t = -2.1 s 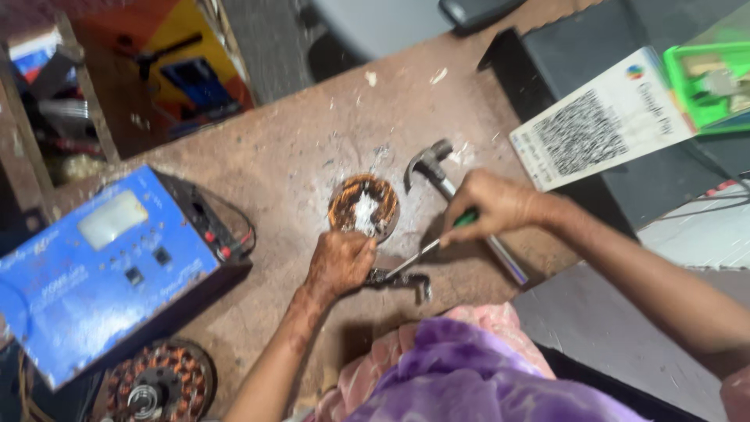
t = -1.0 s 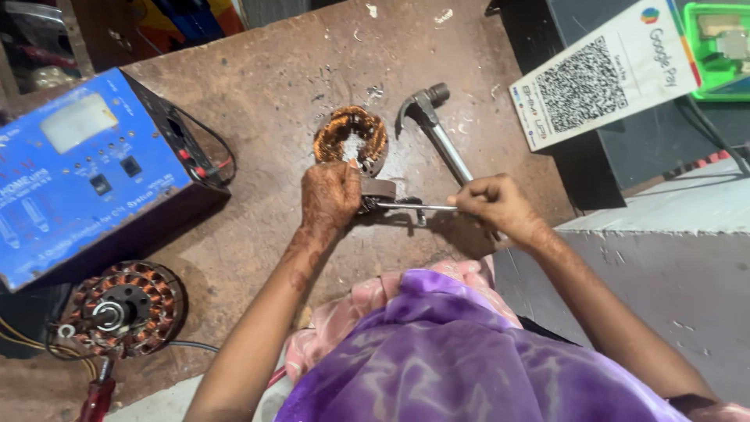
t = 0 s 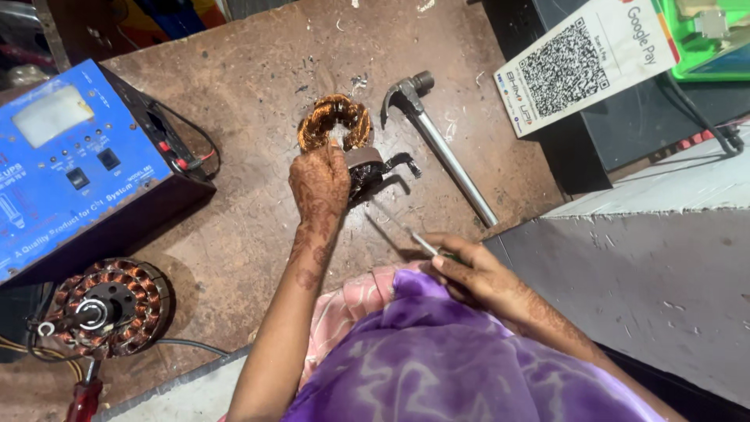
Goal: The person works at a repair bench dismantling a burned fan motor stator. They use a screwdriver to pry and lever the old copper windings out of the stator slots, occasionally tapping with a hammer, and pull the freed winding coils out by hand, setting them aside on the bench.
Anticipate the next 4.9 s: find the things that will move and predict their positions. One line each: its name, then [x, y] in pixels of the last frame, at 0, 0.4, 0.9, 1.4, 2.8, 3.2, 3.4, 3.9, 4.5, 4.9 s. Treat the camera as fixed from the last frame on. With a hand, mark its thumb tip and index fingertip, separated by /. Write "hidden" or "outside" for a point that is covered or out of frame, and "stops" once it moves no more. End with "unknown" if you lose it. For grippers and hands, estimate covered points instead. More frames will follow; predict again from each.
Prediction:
green-handled screwdriver: [424, 244] [442, 210] [433, 199] [405, 180] [400, 166] [410, 186] [418, 186] [407, 136] [405, 134] [406, 198]
burnt black stator: [361, 171] [360, 177] [349, 180] [351, 179] [332, 173] [343, 178] [350, 182] [344, 175] [336, 176] [343, 185]
left hand: [336, 144]/[341, 166] [339, 139]/[337, 172] [340, 137]/[337, 157] [349, 140]/[343, 161] [365, 169]/[355, 186] [351, 151]/[351, 170] [357, 145]/[353, 168] [363, 127]/[360, 137] [356, 147]/[358, 171] [354, 163]/[355, 180]
right hand: [436, 258]/[420, 239] [445, 223]/[436, 198] [450, 215]/[439, 194] [443, 180]/[419, 167] [426, 180]/[410, 166] [434, 198]/[437, 189] [438, 196]/[448, 186] [394, 160]/[425, 138] [409, 158]/[416, 150] [418, 201]/[430, 208]

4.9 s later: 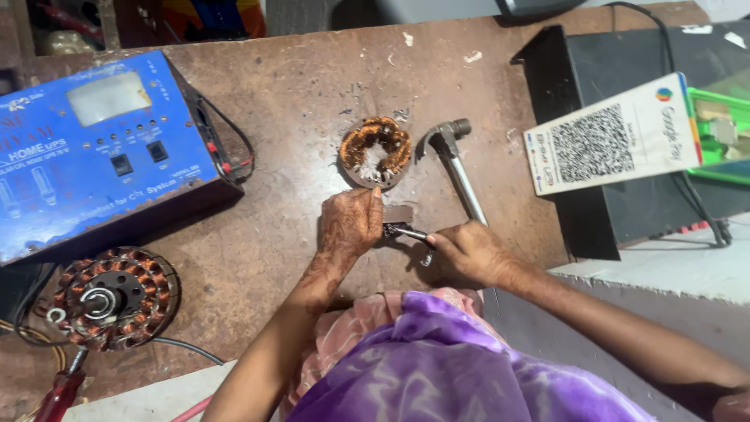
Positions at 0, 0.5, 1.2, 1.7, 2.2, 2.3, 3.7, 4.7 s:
green-handled screwdriver: [431, 239] [433, 263] [459, 218] [480, 257] stops
burnt black stator: [387, 224] [408, 231] [342, 243] [317, 233] stops
copper-wound stator: [375, 152] [375, 152] [375, 152] [375, 148] [401, 180] [404, 190] [424, 219] [405, 223]
left hand: [378, 191]/[373, 207] [371, 177]/[365, 195] [299, 186]/[301, 208] [279, 163]/[284, 196] [278, 168]/[282, 170] [316, 174]/[304, 158] [384, 197]/[397, 178] [399, 209]/[380, 189]
right hand: [430, 237]/[438, 246] [410, 246]/[418, 271] [437, 210]/[437, 197] [372, 180]/[373, 157] [440, 166]/[422, 163] [447, 178]/[422, 170] [402, 222]/[420, 194] [393, 234]/[400, 247]

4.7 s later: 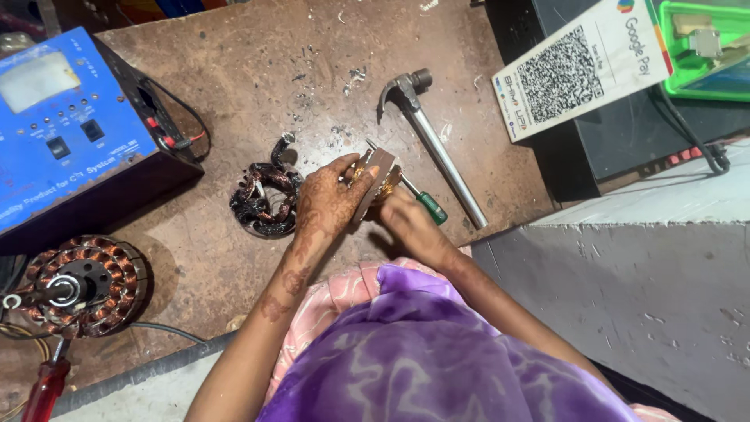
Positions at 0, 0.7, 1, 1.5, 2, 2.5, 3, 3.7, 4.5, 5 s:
copper-wound stator: [373, 184] [348, 191] [346, 186] [349, 183] [352, 198] [348, 209] [347, 201] [346, 209] [343, 211] [345, 234]
left hand: [373, 175]/[355, 159] [363, 180]/[323, 160] [357, 170]/[322, 151] [362, 167]/[323, 151] [363, 194]/[338, 166] [363, 195]/[334, 179] [350, 178]/[332, 173] [342, 185]/[331, 177] [364, 192]/[315, 166] [359, 258]/[331, 199]
right hand: [372, 203]/[385, 217] [369, 205]/[372, 180] [368, 199]/[369, 177] [374, 191]/[371, 179] [379, 192]/[364, 200] [362, 233]/[352, 220] [383, 180]/[367, 189] [368, 190]/[362, 206] [363, 212]/[364, 204] [365, 223]/[366, 245]

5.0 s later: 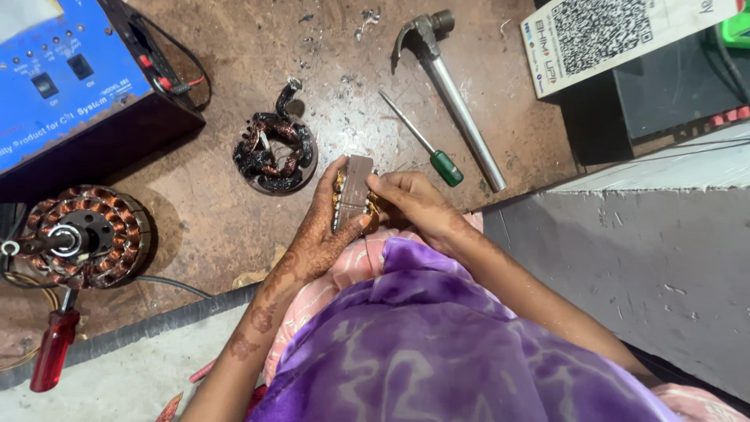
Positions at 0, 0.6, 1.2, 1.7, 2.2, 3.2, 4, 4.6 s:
copper-wound stator: [354, 193] [350, 191] [349, 194] [373, 153] [360, 167] [363, 158] [360, 156] [354, 152]
left hand: [368, 217]/[340, 156] [365, 175]/[329, 150] [344, 159]/[332, 148] [395, 133]/[352, 105] [369, 147]/[344, 118] [364, 130]/[361, 113] [361, 116]/[365, 101] [358, 107]/[362, 95]
right hand: [375, 182]/[375, 206] [366, 199]/[374, 199] [360, 189]/[360, 200] [394, 150]/[389, 163] [391, 155]/[384, 162] [386, 163]/[381, 137] [371, 167]/[381, 141] [369, 162]/[367, 143]

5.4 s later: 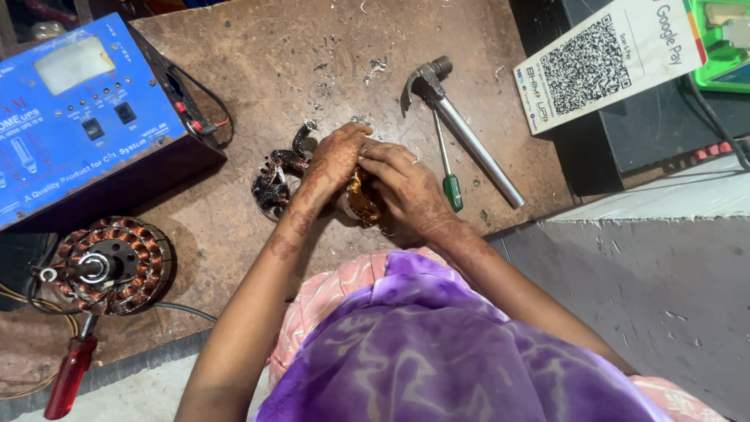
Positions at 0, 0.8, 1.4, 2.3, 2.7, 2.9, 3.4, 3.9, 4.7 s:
copper-wound stator: [364, 191] [390, 177] [390, 169] [390, 177] [392, 181] [392, 179] [395, 177] [388, 176] [387, 184]
left hand: [366, 127]/[375, 128] [391, 135]/[389, 129] [379, 124]/[375, 127] [384, 166]/[390, 135] [383, 172]/[407, 149] [391, 164]/[408, 146] [413, 170]/[381, 157] [386, 173]/[380, 161] [400, 156]/[408, 147]
right hand: [376, 185]/[363, 159] [411, 151]/[411, 144] [365, 203]/[378, 167] [405, 180]/[415, 154] [403, 191]/[418, 142] [403, 186]/[420, 144] [406, 190]/[415, 152] [404, 185]/[411, 155] [402, 192]/[414, 156]

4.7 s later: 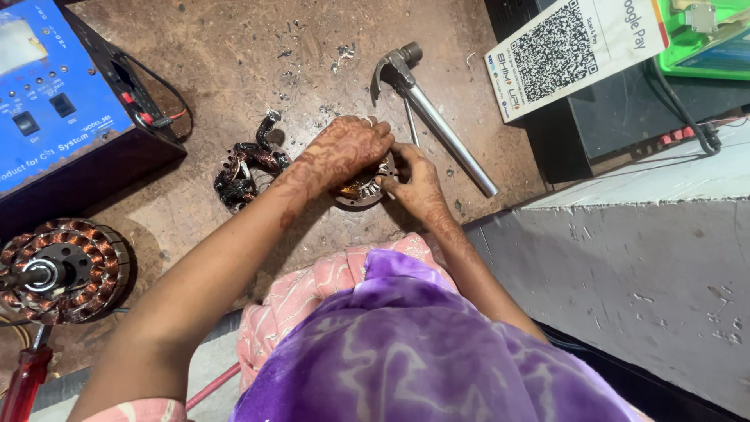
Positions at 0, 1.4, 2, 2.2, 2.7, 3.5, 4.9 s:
green-handled screwdriver: [415, 138] [415, 138] [415, 138] [415, 138] [415, 138] [415, 138] [408, 158]
burnt black stator: [248, 175] [248, 175] [248, 175] [248, 175] [248, 175] [259, 174] [333, 159]
copper-wound stator: [362, 176] [384, 154] [380, 174] [376, 174] [371, 183] [473, 42] [464, 46]
left hand: [373, 146]/[382, 137] [378, 119]/[374, 114] [377, 217]/[384, 185] [384, 205]/[381, 190] [370, 162]/[367, 167] [303, 224]/[279, 183] [359, 188]/[336, 140]
right hand: [378, 183]/[389, 146] [383, 145]/[377, 123] [384, 158]/[378, 132] [389, 153]/[377, 129] [368, 214]/[373, 138] [439, 68]/[498, 32] [413, 194]/[422, 159]

